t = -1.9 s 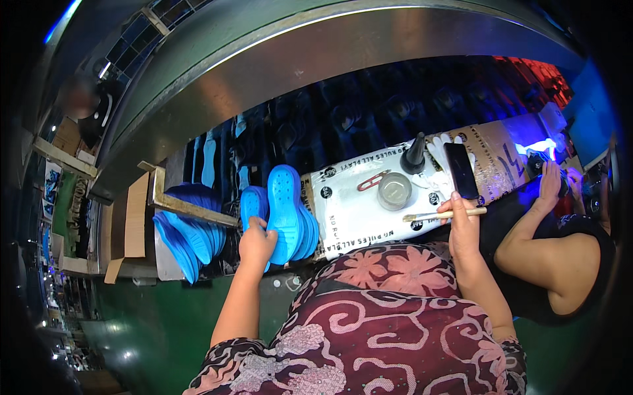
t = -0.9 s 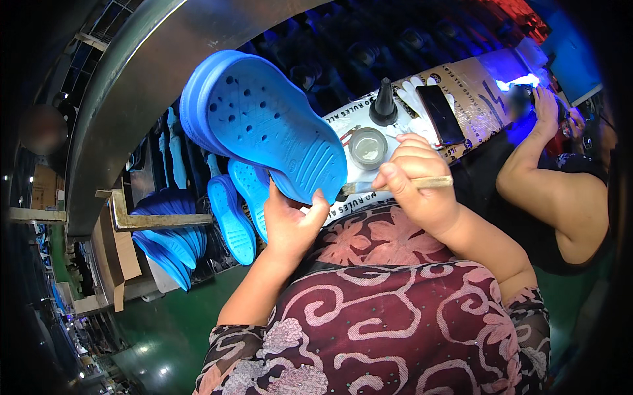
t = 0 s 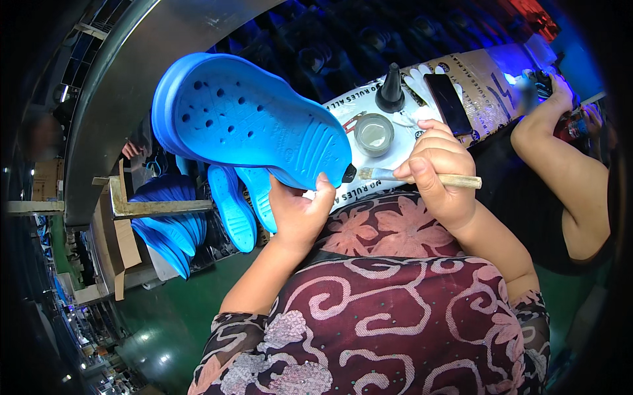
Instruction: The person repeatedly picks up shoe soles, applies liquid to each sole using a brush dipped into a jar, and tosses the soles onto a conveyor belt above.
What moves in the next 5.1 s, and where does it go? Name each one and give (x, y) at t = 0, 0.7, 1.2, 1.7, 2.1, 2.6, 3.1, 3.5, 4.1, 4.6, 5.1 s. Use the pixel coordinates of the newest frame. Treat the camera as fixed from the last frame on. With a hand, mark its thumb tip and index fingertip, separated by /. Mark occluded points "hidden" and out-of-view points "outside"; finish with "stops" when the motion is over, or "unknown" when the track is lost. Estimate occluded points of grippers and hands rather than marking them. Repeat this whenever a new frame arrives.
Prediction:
wooden-handled brush: (417, 178) (425, 175) (449, 155) (508, 172) (503, 156) (454, 152) (444, 159) (439, 158) (410, 169) (403, 175) (410, 183)
blue shoe sole: (259, 123) (251, 119) (256, 95) (532, 49) hidden hidden hidden hidden hidden hidden hidden
blue shoe sole: (261, 194) (261, 194) (261, 194) (261, 194) (261, 194) (261, 194) (258, 181) (240, 185) (300, 101) (294, 110) (285, 123)
left hand: (325, 176)/(300, 151) (324, 172)/(296, 147) (320, 163)/(291, 132) (544, 73)/(523, 51) unknown
right hand: (400, 167)/(405, 177) (414, 153)/(410, 174) (451, 129)/(440, 155) (500, 147)/(488, 160) (504, 136)/(494, 150) (454, 134)/(441, 150) (447, 139)/(435, 157) (447, 132)/(434, 155) (390, 151)/(395, 171) (387, 157)/(396, 175) (389, 178)/(399, 180)

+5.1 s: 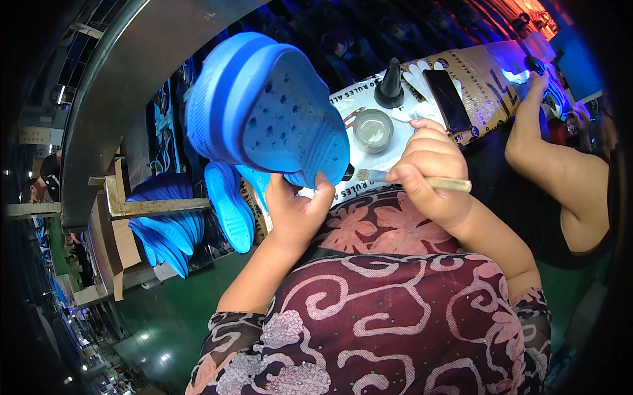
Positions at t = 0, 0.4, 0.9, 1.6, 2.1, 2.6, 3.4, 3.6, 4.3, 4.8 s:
wooden-handled brush: (411, 180) (411, 176) (404, 173) (491, 160) (501, 156) (454, 156) (407, 123) (404, 128) (416, 155) (411, 154)
blue shoe sole: (285, 118) (270, 131) (275, 147) (572, 88) hidden hidden hidden hidden hidden hidden
blue shoe sole: (229, 207) (229, 207) hidden hidden hidden (225, 209) (231, 194) (230, 170) (284, 99) (287, 102)
left hand: (322, 174)/(296, 146) (321, 173)/(299, 149) (322, 168)/(317, 155) (503, 126)/(485, 78) unknown
right hand: (390, 174)/(400, 176) (397, 167)/(402, 176) (400, 159)/(400, 174) (486, 148)/(475, 163) (505, 139)/(493, 149) (447, 139)/(436, 153) (396, 110)/(400, 122) (400, 111)/(401, 125) (414, 127)/(405, 150) (394, 132)/(398, 154)

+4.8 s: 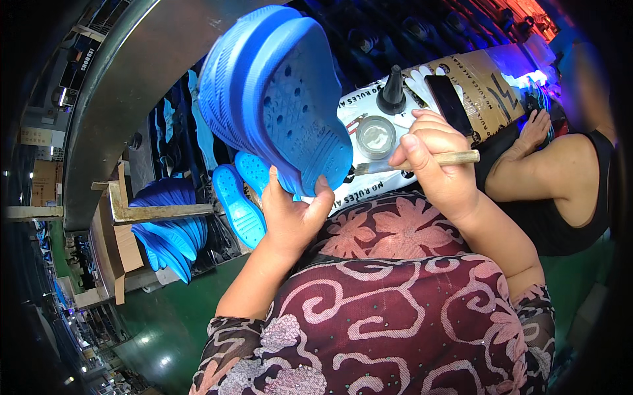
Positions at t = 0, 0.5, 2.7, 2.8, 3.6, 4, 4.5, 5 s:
wooden-handled brush: (415, 162) (410, 173) (474, 161) (476, 160) (492, 156) (451, 155) (440, 157) (433, 155)
blue shoe sole: (292, 109) (291, 115) (315, 103) (342, 113) hidden hidden hidden hidden
blue shoe sole: (256, 180) (256, 180) (256, 180) (256, 180) (256, 180) (256, 180) (269, 179) (269, 127)
left hand: (322, 179)/(303, 153) (325, 182)/(308, 160) (331, 199)/(324, 129) (359, 198)/(357, 128) (383, 92)/(381, 80) (261, 204)/(249, 196) (266, 198)/(260, 195) (312, 179)/(294, 155)
right hand: (399, 140)/(403, 162) (393, 159)/(403, 171) (470, 139)/(461, 158) (473, 140)/(465, 159) (494, 138)/(482, 153) (448, 137)/(437, 155) (443, 131)/(432, 155) (428, 126)/(417, 154)

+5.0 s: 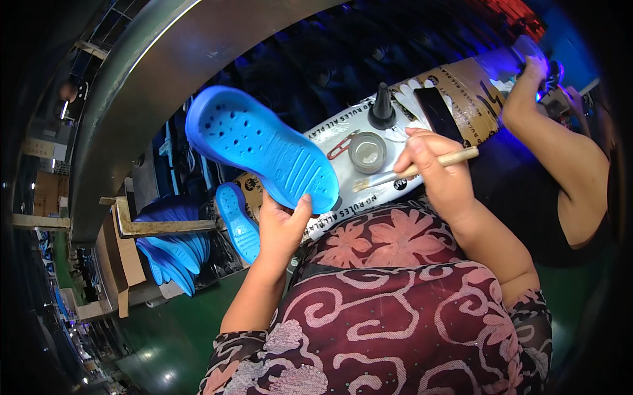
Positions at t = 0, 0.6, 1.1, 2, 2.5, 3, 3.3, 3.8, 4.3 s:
wooden-handled brush: (415, 169) (408, 186) (395, 198) (401, 188) (454, 169) (491, 163) (483, 165) (428, 170) (434, 167)
blue shoe sole: (265, 150) (285, 135) (290, 140) (284, 152) (279, 100) hidden hidden hidden hidden
blue shoe sole: (238, 222) (238, 222) (238, 222) (238, 222) hidden hidden hidden (238, 219) (234, 184)
left hand: (307, 196)/(290, 173) (324, 194)/(306, 171) (328, 194)/(315, 176) (329, 191)/(326, 174) (327, 180)/(302, 128) unknown
right hand: (408, 143)/(401, 168) (384, 174)/(401, 188) (375, 194)/(391, 196) (381, 179)/(391, 188) (449, 151)/(439, 174) (492, 145)/(483, 160) (483, 147)/(475, 162) (424, 150)/(414, 169) (434, 141)/(420, 167)

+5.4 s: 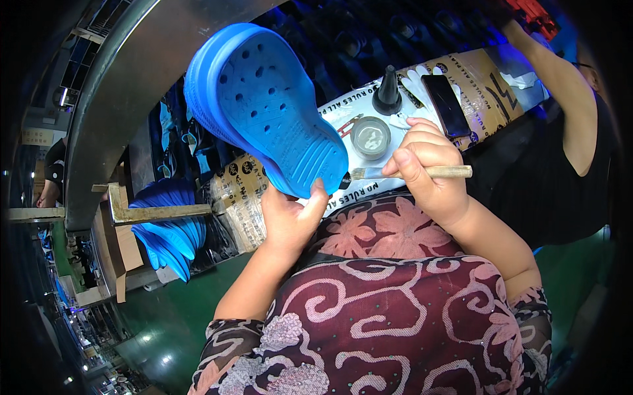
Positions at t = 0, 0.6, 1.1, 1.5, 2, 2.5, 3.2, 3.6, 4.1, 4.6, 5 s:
wooden-handled brush: (410, 172) (402, 184) (410, 185) (462, 171) (503, 167) (433, 133) (250, 198) (202, 218) (219, 226) hidden hidden
blue shoe sole: (272, 114) (259, 126) (273, 140) (337, 63) hidden hidden hidden hidden hidden hidden hidden
stack of blue shoe soles: (180, 227) (180, 227) (180, 227) (180, 227) (180, 227) (180, 227) (180, 227) (170, 218) (182, 239) (202, 259) (199, 255)
stack of blue shoe soles: (165, 252) (165, 252) (165, 252) (165, 252) (165, 252) (165, 252) (165, 252) (160, 249) (178, 275) (205, 292) (196, 285)
blue shoe sole: hidden hidden hidden hidden hidden hidden (179, 241) (179, 239) (205, 269) (237, 287) (225, 284)
left hand: (319, 183)/(308, 164) (322, 181)/(316, 167) (327, 181)/(318, 155) (319, 176)/(303, 114) unknown
right hand: (389, 158)/(395, 174) (384, 172)/(390, 184) (393, 171)/(400, 181) (455, 146)/(448, 163) (496, 146)/(488, 160) (441, 104)/(418, 127) (205, 248)/(206, 211) (184, 232)/(200, 200) (206, 247)/(209, 212) (226, 250)/(222, 218) (218, 251)/(220, 219)

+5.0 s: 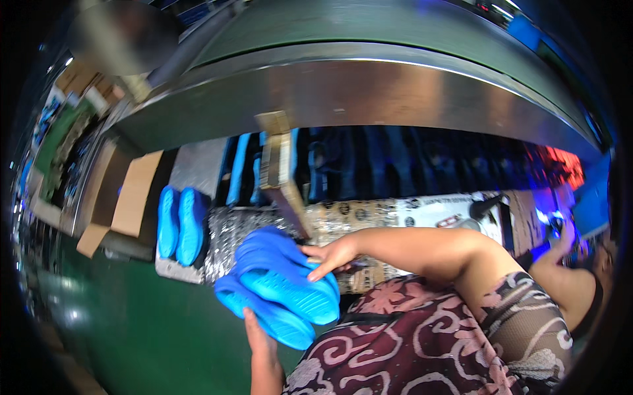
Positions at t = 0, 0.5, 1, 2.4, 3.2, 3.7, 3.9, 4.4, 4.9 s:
wooden-handled brush: hidden hidden hidden (505, 239) (497, 237) (483, 231) (496, 229) (518, 243) (513, 257)
stack of blue shoe soles: (285, 276) (347, 282) (393, 228) (405, 225) stops
stack of blue shoe soles: (263, 309) (333, 323) (370, 237) (480, 220) stops
blue shoe sole: (264, 315) (292, 312) (323, 231) (351, 228) (363, 280) (356, 258) (372, 245) (442, 189) (463, 195)
left hand: (244, 309)/(254, 295) (290, 307)/(298, 290) (320, 213)/(320, 219) (369, 248)/(363, 248) (372, 317)/(354, 285) (372, 290)/(349, 261) (391, 276)/(368, 248) (456, 237)/(445, 208) (466, 245)/(470, 229)
right hand: (310, 281)/(300, 247) (359, 289)/(348, 254) (401, 242)/(391, 218) (514, 229)/(503, 235) (506, 227)/(495, 233) (479, 226)/(478, 231) (492, 223)/(487, 229) (526, 232)/(515, 238) (509, 250)/(505, 254)

